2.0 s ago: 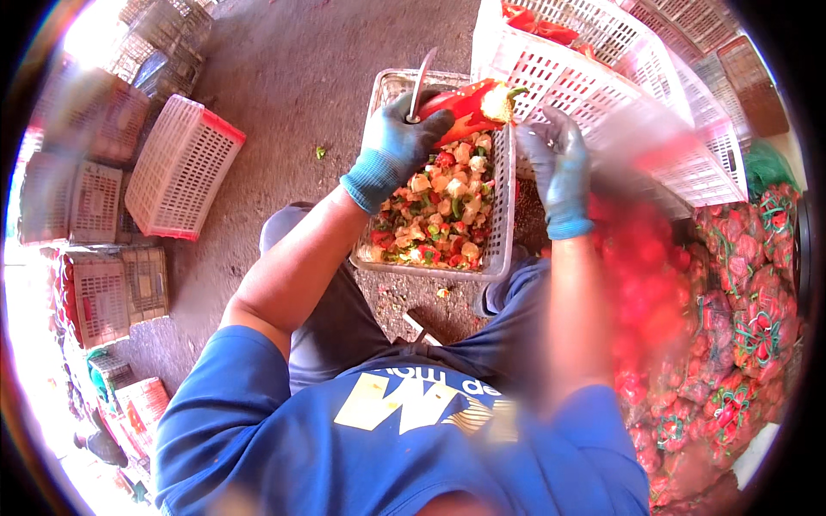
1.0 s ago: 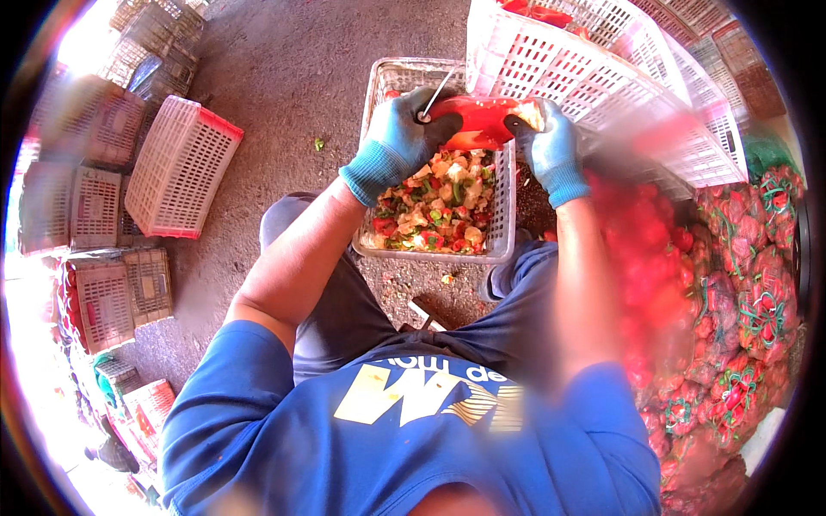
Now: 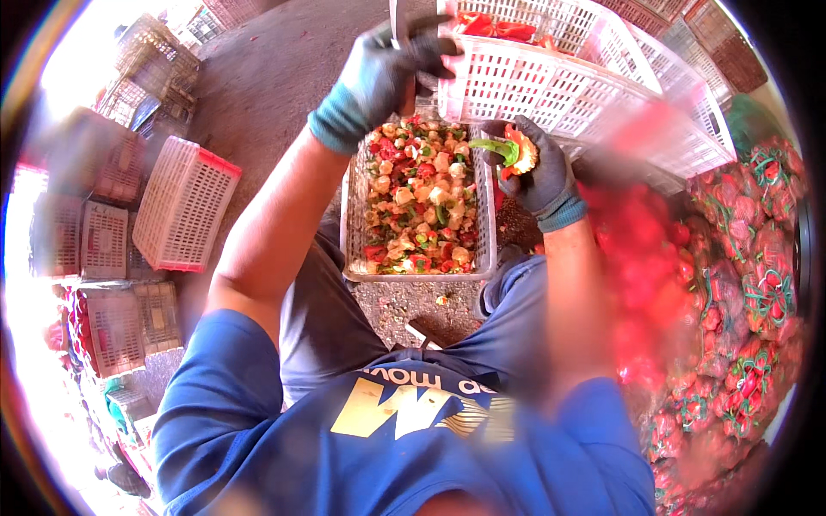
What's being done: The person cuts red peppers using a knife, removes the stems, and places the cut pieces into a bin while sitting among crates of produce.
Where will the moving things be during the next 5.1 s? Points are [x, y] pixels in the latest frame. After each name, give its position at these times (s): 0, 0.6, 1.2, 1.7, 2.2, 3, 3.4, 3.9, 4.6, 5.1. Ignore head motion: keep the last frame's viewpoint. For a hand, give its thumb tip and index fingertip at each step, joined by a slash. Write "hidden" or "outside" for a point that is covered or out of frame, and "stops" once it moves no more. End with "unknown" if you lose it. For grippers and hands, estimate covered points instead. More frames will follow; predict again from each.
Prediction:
curved knife: [396, 32] [423, 116] [418, 112] [408, 135] [385, 62] [367, 107] [394, 116] [402, 125] [446, 138] [390, 114]
red bell pepper: hidden hidden hidden hidden hidden [550, 254] [550, 254] [548, 251] [538, 180] [442, 122]
pepper core with green stem: [512, 151] [468, 140] [466, 146] [483, 134] hidden hidden hidden hidden hidden hidden
left hand: [437, 48]/[452, 32] [457, 134]/[458, 125] [451, 126]/[455, 132] [426, 156]/[424, 161] [409, 38]/[416, 24] [397, 125]/[398, 120] [417, 146]/[412, 135] [424, 152]/[417, 142] [469, 166]/[464, 146] [419, 114]/[430, 112]
right hand: [523, 121]/[494, 123] [479, 117]/[459, 136] [470, 123]/[460, 136] [504, 113]/[484, 125] [496, 117]/[475, 118] [582, 246]/[574, 251] [535, 307]/[546, 314] [532, 255]/[550, 262] [551, 206]/[527, 177] [499, 112]/[479, 115]

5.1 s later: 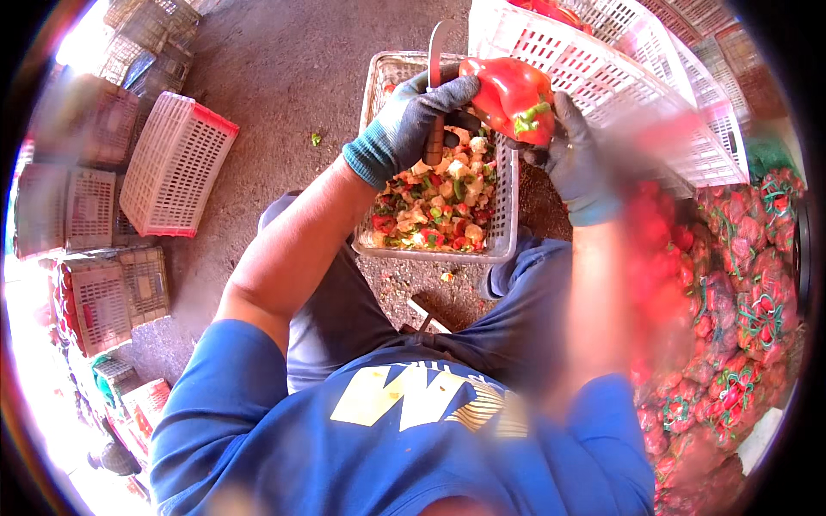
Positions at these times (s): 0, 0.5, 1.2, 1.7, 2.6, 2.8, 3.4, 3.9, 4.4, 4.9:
curved knife: [435, 77] [441, 76] [484, 126] [484, 131] [507, 131] [511, 129] [499, 124] [497, 136] [496, 148] [471, 99]
red bell pepper: [510, 98] [518, 88] [543, 111] [544, 116] [533, 119] [532, 116] [518, 108] [508, 118] [563, 119] [511, 126]
left hand: [472, 82]/[477, 82] [464, 74]/[488, 97] [482, 155]/[481, 153] [494, 166]/[496, 165] [524, 157]/[519, 164] [518, 157]/[512, 152] [505, 155]/[505, 155] [525, 157]/[529, 153] [485, 173]/[482, 174] [510, 138]/[502, 118]
right hand: [562, 98]/[529, 94] [497, 119]/[554, 67] [523, 134]/[563, 91] [526, 140]/[564, 99] [566, 113]/[544, 97] [570, 111]/[550, 100] [513, 117]/[544, 95] [501, 125]/[541, 97] [586, 110]/[570, 100] [501, 154]/[539, 100]

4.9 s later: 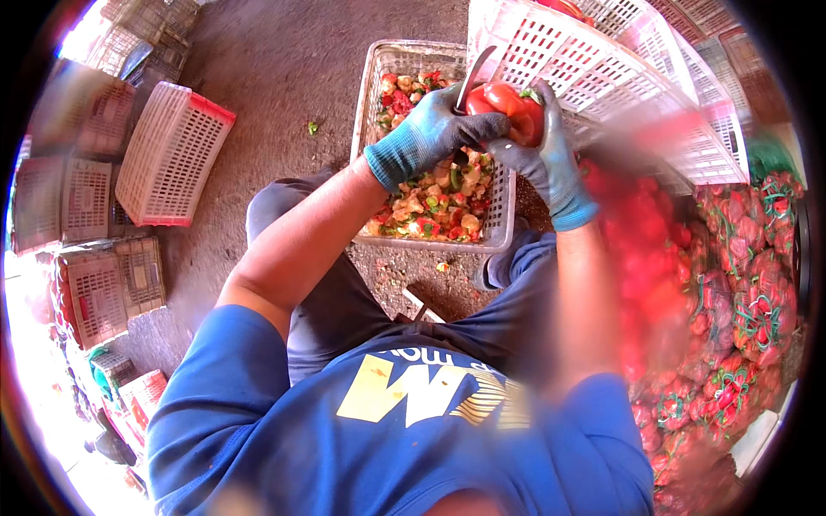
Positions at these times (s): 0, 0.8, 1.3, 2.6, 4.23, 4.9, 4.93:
curved knife: [467, 85] [430, 67] [420, 82] [451, 61] [483, 108] [452, 89] [451, 89]
red bell pepper: [507, 112] [512, 114] [499, 153] [500, 98] [493, 114] stops
left hand: [507, 125]/[499, 106] [437, 63]/[477, 82] [442, 126]/[456, 110] [488, 85]/[484, 78] [515, 135]/[491, 103] [482, 125]/[478, 100] [480, 126]/[478, 101]
right hand: [497, 141]/[537, 88] [574, 129]/[553, 97] [587, 189]/[516, 111] [516, 109]/[522, 82] [501, 110]/[497, 108] [487, 139]/[502, 115] [489, 141]/[503, 115]

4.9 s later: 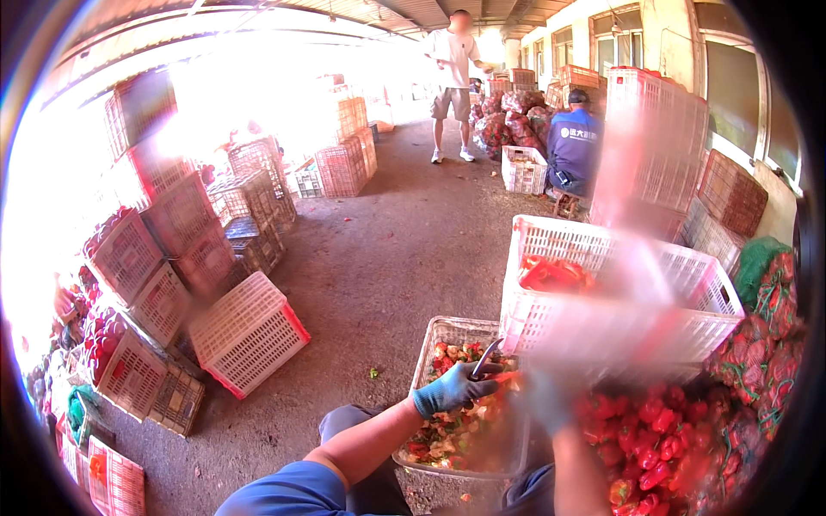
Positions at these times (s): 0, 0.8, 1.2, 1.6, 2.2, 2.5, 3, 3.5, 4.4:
curved knife: [483, 361] [462, 346] [466, 349] [492, 368] [481, 357] [467, 348] [462, 346] [456, 344] [479, 295]
red bell pepper: [506, 375] [492, 374] [496, 377] [508, 377] [495, 387] [488, 383] [488, 379] [485, 376] [521, 308]
pepper core with green stem: hidden [558, 372] [547, 391] [534, 400] [519, 410] [524, 394] [533, 385] [529, 387] [519, 401]
left hand: [499, 385]/[500, 368] [488, 359]/[498, 356] [492, 365]/[498, 358] [505, 384]/[501, 366] [496, 382]/[492, 369] [488, 372]/[490, 364] [484, 367]/[487, 365] [480, 365]/[481, 364] [498, 327]/[508, 308]
right hand: [505, 394]/[517, 376] [576, 363]/[559, 344] [555, 365]/[539, 360] [509, 373]/[510, 364] [502, 382]/[509, 378] [522, 372]/[510, 374] [539, 360]/[521, 360] [530, 370]/[520, 359] [524, 373]/[518, 370]

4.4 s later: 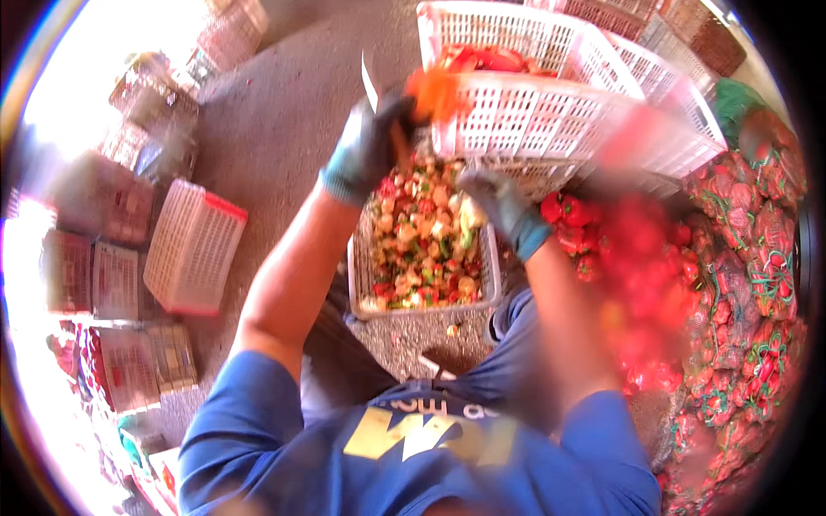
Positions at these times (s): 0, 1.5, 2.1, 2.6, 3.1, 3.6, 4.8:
curved knife: [372, 93] [425, 169] [418, 156] [369, 146] [400, 173] [395, 124] [345, 196]
pepper core with green stem: [470, 215] [455, 198] [453, 220] [459, 181] [444, 211] hidden hidden
left hand: [410, 127]/[417, 99] [450, 188]/[450, 174] [451, 185]/[457, 175] [407, 145]/[417, 148] [418, 190]/[417, 184] [414, 151]/[413, 141] [364, 221]/[356, 212]
right hand: [466, 179]/[460, 177] [440, 212]/[438, 197] [448, 208]/[446, 216] [472, 180]/[456, 170] [434, 221]/[443, 201] [472, 175]/[493, 157] [495, 222]/[504, 220]

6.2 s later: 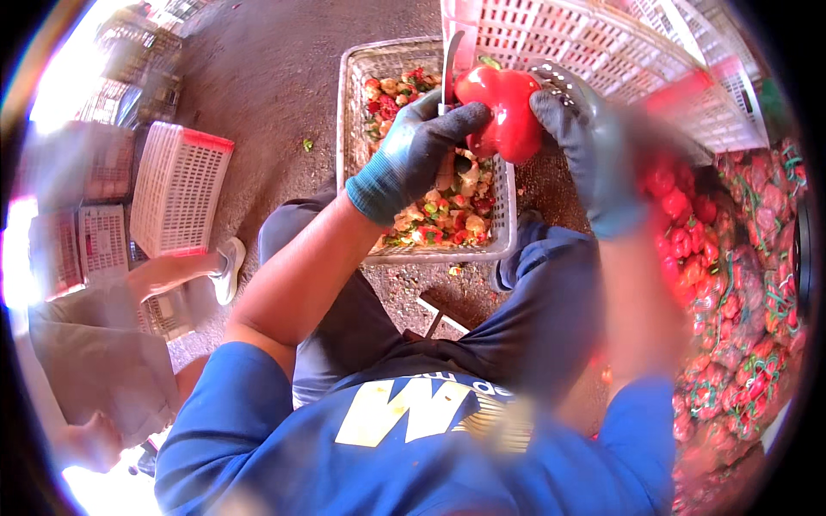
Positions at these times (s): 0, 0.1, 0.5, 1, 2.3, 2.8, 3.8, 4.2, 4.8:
curved knife: [448, 77] [423, 72] [424, 98] [445, 118] [470, 129] [457, 139] [376, 81] [371, 81] [408, 76]
red bell pepper: [501, 110] [486, 104] [484, 113] [506, 96] [499, 111] [505, 113] [463, 139] [465, 159] [478, 203]
left hand: [484, 111]/[481, 112] [465, 110]/[466, 100] [448, 123]/[444, 95] [456, 148]/[467, 139] [485, 158]/[477, 163] [463, 148]/[467, 134] [418, 112]/[432, 111] [404, 105]/[435, 108] [428, 105]/[424, 103]
right hand: [540, 100]/[538, 71] [518, 107]/[523, 69] [485, 127]/[512, 88] [490, 115]/[533, 85] [531, 102]/[508, 95] [549, 101]/[502, 107] [505, 136]/[470, 120] [503, 202]/[470, 165] [465, 205]/[477, 146]

